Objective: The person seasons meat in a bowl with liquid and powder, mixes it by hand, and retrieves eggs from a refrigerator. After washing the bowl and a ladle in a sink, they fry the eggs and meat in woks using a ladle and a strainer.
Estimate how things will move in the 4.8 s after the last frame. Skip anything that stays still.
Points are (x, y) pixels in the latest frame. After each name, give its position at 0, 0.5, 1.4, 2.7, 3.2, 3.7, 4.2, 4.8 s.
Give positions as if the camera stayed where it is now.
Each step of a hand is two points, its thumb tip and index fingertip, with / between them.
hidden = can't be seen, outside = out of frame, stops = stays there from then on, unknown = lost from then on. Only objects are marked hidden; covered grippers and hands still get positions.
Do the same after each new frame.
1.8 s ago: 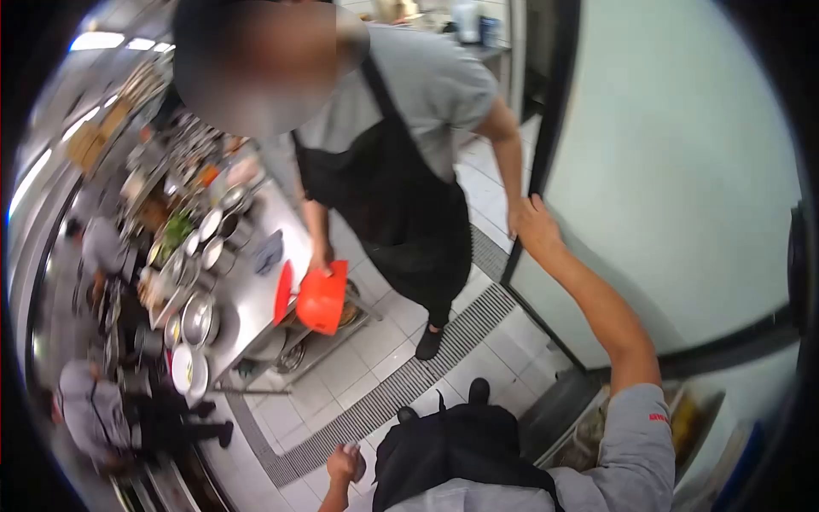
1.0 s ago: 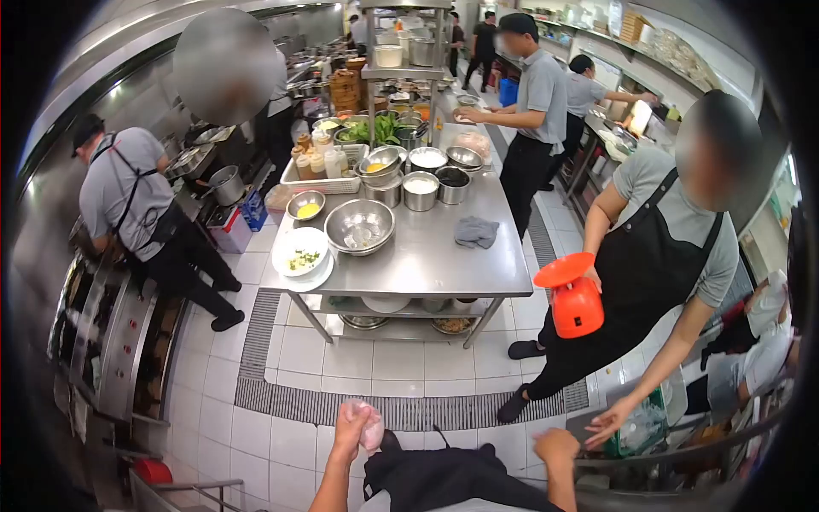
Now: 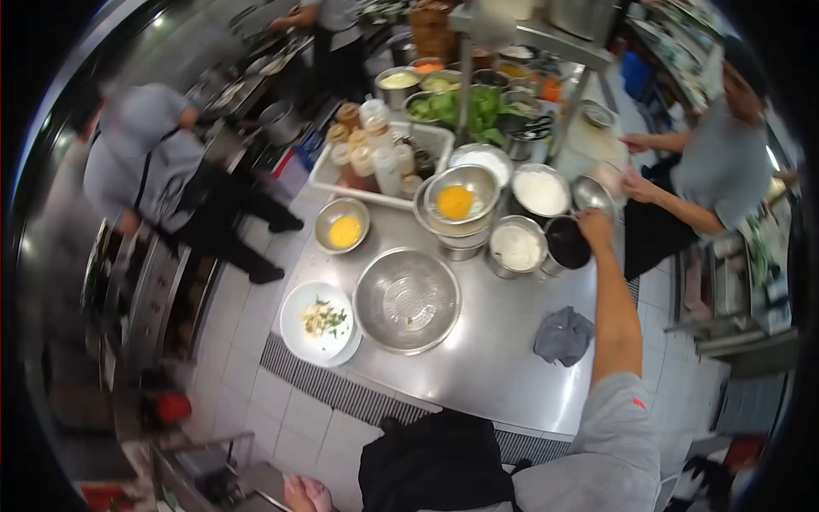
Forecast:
clear plastic bag: (315, 494) (331, 456) (462, 385) (465, 382) (469, 375) (469, 388) (469, 381) (469, 374)
raw pink meat pieces: (315, 494) (335, 457) (475, 377) (468, 378) (471, 369) (470, 384) (465, 378) (459, 371)
small steel mixing bowl: (591, 197) (588, 218) (444, 386) (465, 386) stops
left hand: (294, 479)/(297, 481) (309, 430)/(313, 428) (463, 392)/(468, 374) (455, 377)/(477, 360) (476, 380)/(477, 361) (479, 362)/(460, 370) (479, 351)/(461, 360) (451, 379)/(465, 363)
right hand: (577, 212)/(584, 212) (608, 257)/(604, 262) (443, 400)/(464, 364) (490, 386)/(484, 358) (486, 392)/(482, 374) (486, 392)/(476, 391) (467, 384)/(472, 371) (478, 370)/(483, 369)

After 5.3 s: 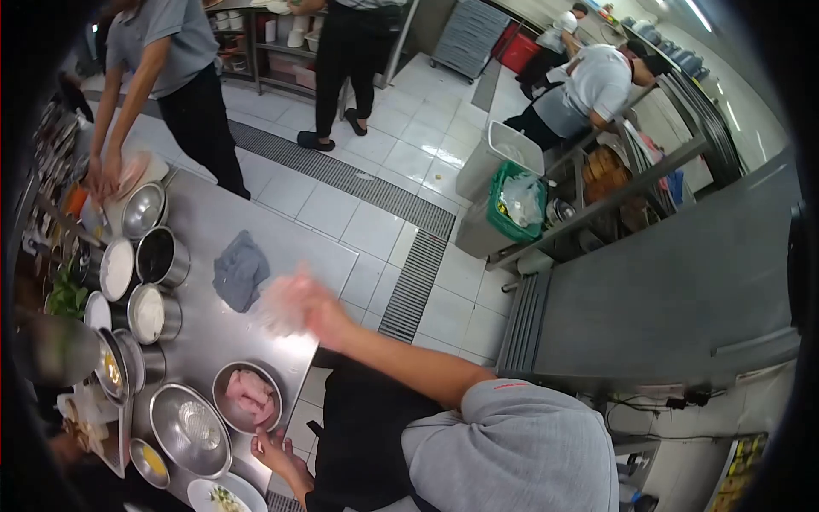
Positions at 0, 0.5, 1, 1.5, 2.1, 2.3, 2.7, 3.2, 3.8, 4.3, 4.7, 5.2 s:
raw pink meat pieces: (251, 394) (249, 397) (251, 493) outside outside outside outside outside outside outside outside outside
small steel mixing bowl: (247, 397) (244, 401) (253, 497) outside outside outside outside outside outside outside outside outside
translucent white squeeze bottle: (98, 415) (98, 415) (93, 412) (94, 453) (224, 504) (224, 508) (214, 507) (97, 404) (92, 376) stops
squeeze bottle of tan liquid: (98, 436) (98, 436) (98, 436) (98, 436) (98, 436) (98, 436) (98, 436) (98, 436) (86, 437) (97, 451) hidden outside
left hand: (260, 427)/(255, 435) (257, 430)/(252, 433) (290, 511)/outside outside outside outside outside outside outside outside outside outside
right hand: (300, 286)/(293, 281) (405, 177)/(405, 171) (91, 430)/(75, 397) (102, 481)/(87, 480) outside outside outside (101, 445)/(81, 432) (106, 449)/(86, 439) (107, 463)/(86, 450) unknown

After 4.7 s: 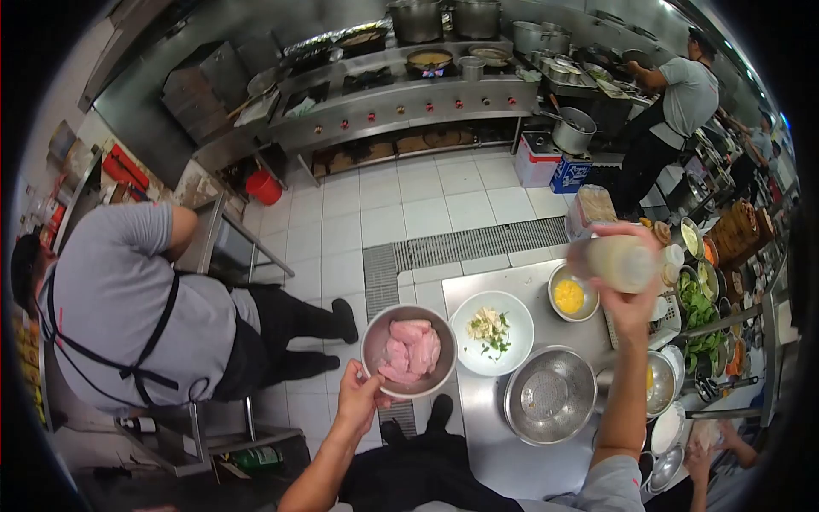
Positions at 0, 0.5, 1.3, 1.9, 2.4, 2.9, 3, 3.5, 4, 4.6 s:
raw pink meat pieces: (411, 351) (391, 357) (399, 367) (337, 424) (297, 481) (278, 502) (277, 502) outside outside outside
small steel mixing bowl: (408, 351) (390, 358) (392, 369) (338, 426) (299, 481) (281, 503) (280, 503) outside outside outside
squeeze bottle of tan liquid: (617, 261) (456, 280) (623, 241) hidden hidden hidden hidden hidden hidden hidden
left hand: (382, 375)/(371, 369) (364, 381)/(354, 378) (373, 394)/(367, 379) (326, 444)/(322, 447) (303, 499)/(290, 505) outside outside outside outside outside
right hand: (589, 286)/(620, 227) (423, 319)/(411, 308) (600, 249)/(622, 228) (571, 197)/(575, 179) outside outside outside outside outside/(227, 511) outside

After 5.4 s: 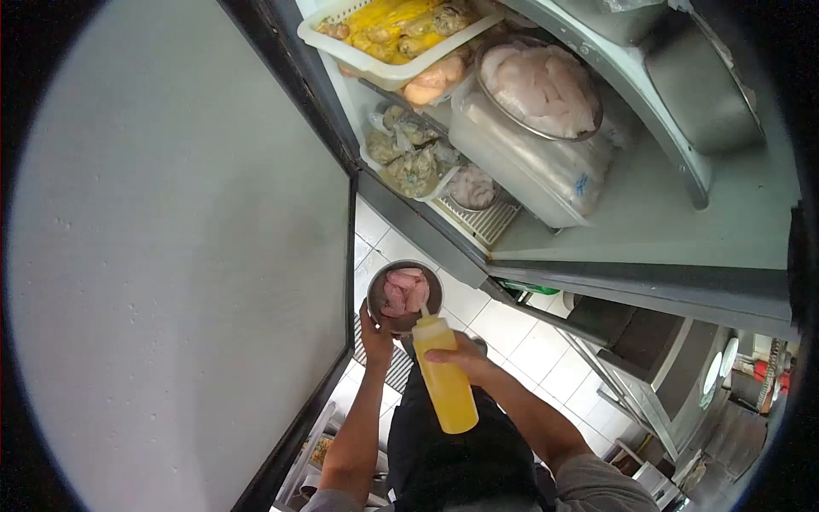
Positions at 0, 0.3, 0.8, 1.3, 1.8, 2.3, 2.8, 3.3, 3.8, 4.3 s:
raw pink meat pieces: (404, 292) (409, 290) (416, 286) (384, 307) (422, 364) (558, 435) outside outside outside outside
small steel mixing bowl: (404, 296) (409, 295) (416, 289) (380, 311) (417, 367) (557, 438) outside outside outside outside
squeeze bottle of yellow liquid: (444, 374) (441, 367) (446, 361) (501, 225) hidden hidden hidden hidden hidden hidden
left hand: (385, 317)/(369, 298) (388, 314)/(371, 294) (392, 311)/(376, 290) (367, 329)/(349, 313) (405, 381)/(384, 357) (552, 436)/(570, 414) (583, 507)/(595, 500) outside outside outside
right hand: (427, 355)/(423, 340) (424, 339)/(420, 342) (426, 344)/(429, 330) (483, 219)/(513, 212) (458, 293)/(460, 283) (554, 442)/(565, 433) outside outside outside outside

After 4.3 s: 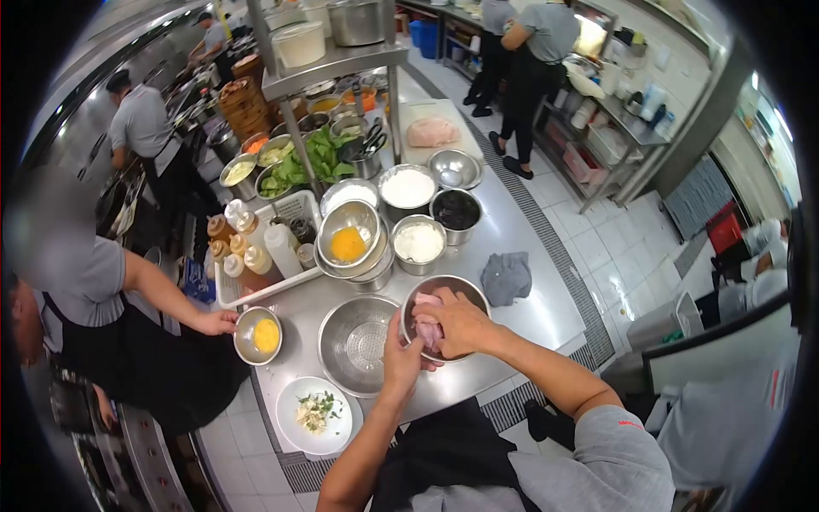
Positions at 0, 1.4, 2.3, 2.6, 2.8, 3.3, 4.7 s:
raw pink meat pieces: (433, 320) (439, 293) (407, 312) (382, 320) (368, 327) (342, 341) (280, 367)
small steel mixing bowl: (445, 319) (440, 294) (408, 314) (382, 323) (369, 328) (342, 340) (275, 367)
left hand: (422, 342)/(404, 309) (420, 318)/(400, 289) (391, 345)/(367, 319) (368, 354)/(342, 328) (357, 362)/(331, 337) (334, 371)/(307, 348) (273, 403)/(254, 376)
right hand: (437, 334)/(415, 312) (381, 188)/(375, 187) (345, 196)/(341, 191) (351, 194)/(347, 191) (357, 191)/(354, 187) (336, 171)/(324, 166) (247, 298)/(237, 290)

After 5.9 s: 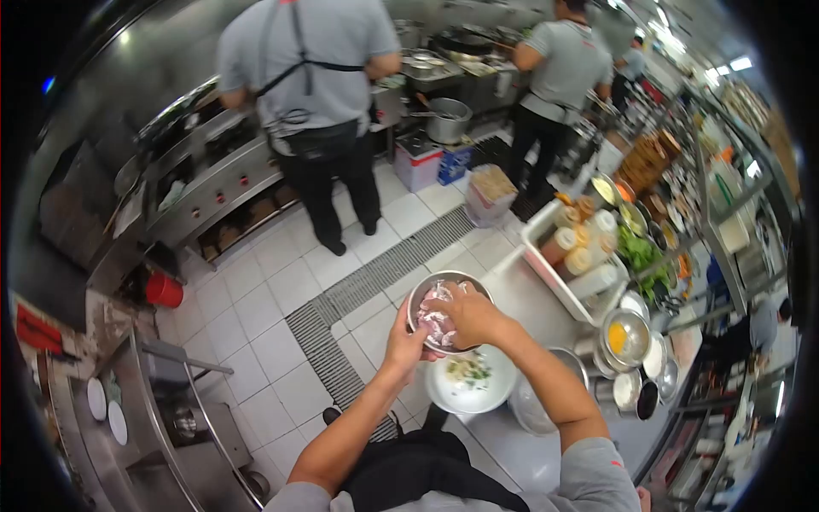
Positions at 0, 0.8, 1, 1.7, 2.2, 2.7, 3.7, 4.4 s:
raw pink meat pieces: (442, 314) (232, 298) (230, 290) (188, 249) (161, 216) (163, 199) (190, 170) (199, 172)
small steel mixing bowl: (449, 312) (238, 298) (234, 288) (191, 246) (162, 214) (167, 200) (191, 172) (198, 177)
left hand: (426, 330)/(415, 295) (229, 311)/(223, 289) (222, 302)/(219, 283) (183, 262)/(182, 247) (157, 228)/(158, 213) (162, 207)/(164, 197) (183, 176)/(194, 165) (188, 178)/(199, 165)
right hand: (447, 330)/(431, 305) (237, 311)/(233, 285) (232, 285)/(228, 276) (186, 245)/(188, 241) (161, 221)/(161, 205) (162, 196)/(164, 185) (185, 176)/(189, 172) (193, 175)/(203, 168)

